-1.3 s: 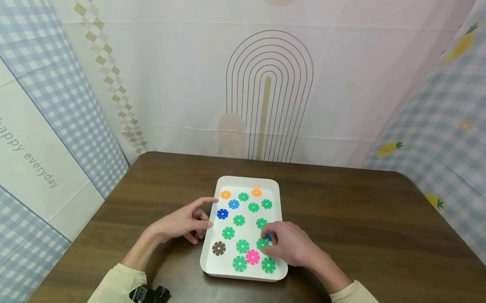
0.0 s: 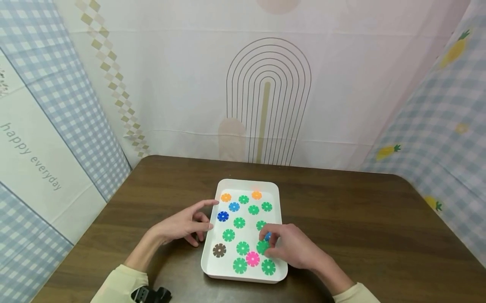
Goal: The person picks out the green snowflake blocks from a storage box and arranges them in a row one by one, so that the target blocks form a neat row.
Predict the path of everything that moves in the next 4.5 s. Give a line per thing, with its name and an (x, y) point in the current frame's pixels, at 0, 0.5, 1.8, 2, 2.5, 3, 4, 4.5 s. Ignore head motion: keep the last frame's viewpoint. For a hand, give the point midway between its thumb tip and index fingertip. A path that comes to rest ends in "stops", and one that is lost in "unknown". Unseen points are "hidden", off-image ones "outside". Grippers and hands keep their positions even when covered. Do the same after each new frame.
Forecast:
green snowflake block: (263, 247) (264, 245) (293, 225) stops
right hand: (263, 249) (266, 244) (294, 222) (294, 224) (294, 224) (295, 221) (271, 255) (269, 266)

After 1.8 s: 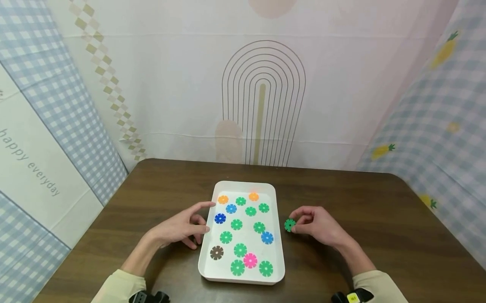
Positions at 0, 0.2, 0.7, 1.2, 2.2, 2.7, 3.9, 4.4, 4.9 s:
right hand: (291, 223) (291, 225) (291, 224) (292, 221) (269, 256) (267, 268) (265, 265) (263, 264) (263, 261)

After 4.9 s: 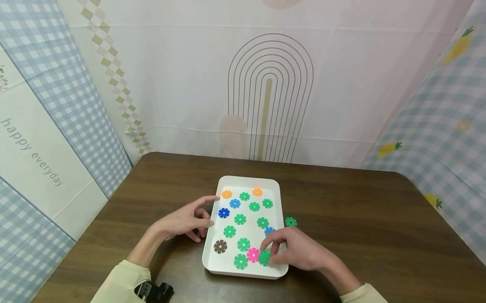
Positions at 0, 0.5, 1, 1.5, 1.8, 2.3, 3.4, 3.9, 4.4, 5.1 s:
green snowflake block: (266, 258) (267, 254) (279, 229) (300, 216) (305, 216) (307, 219) (305, 223) stops
right hand: (266, 256) (268, 250) (283, 228) (303, 214) (308, 214) (308, 217) (308, 222) (308, 222) (308, 217) (278, 212)

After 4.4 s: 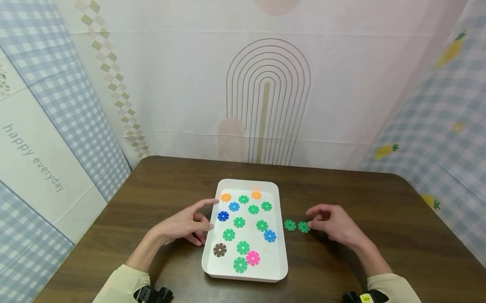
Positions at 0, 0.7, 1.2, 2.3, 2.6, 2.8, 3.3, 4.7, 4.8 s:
right hand: (307, 219) (277, 215) (254, 228) (242, 254) (242, 263) (242, 264) (243, 264) (237, 264) (237, 264)

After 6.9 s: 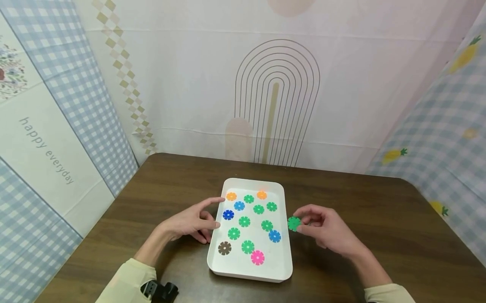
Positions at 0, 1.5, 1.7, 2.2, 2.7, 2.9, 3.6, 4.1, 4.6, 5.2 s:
green snowflake block: (295, 224) (323, 227) (324, 227) (323, 230) stops
right hand: (297, 223) (326, 224) (325, 226) (324, 228) (324, 228) (324, 228) (323, 217) (297, 214) (277, 219) (256, 230)

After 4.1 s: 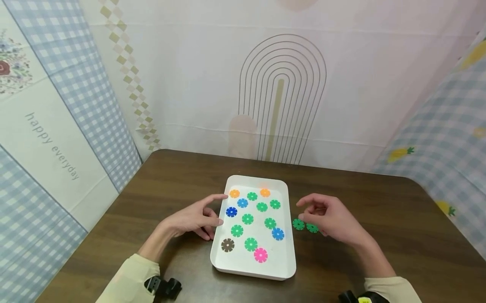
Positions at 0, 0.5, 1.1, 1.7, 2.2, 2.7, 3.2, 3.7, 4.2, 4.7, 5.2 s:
green snowflake block: (251, 244) (251, 244) (251, 244) (251, 244) (251, 244) (251, 241) (252, 241) (252, 241) (251, 241) (250, 239) (250, 233)
right hand: (300, 212) (281, 217) (259, 227) (251, 237) (251, 243) (252, 243) (254, 242) (254, 242) (252, 240) (251, 239) (252, 231)

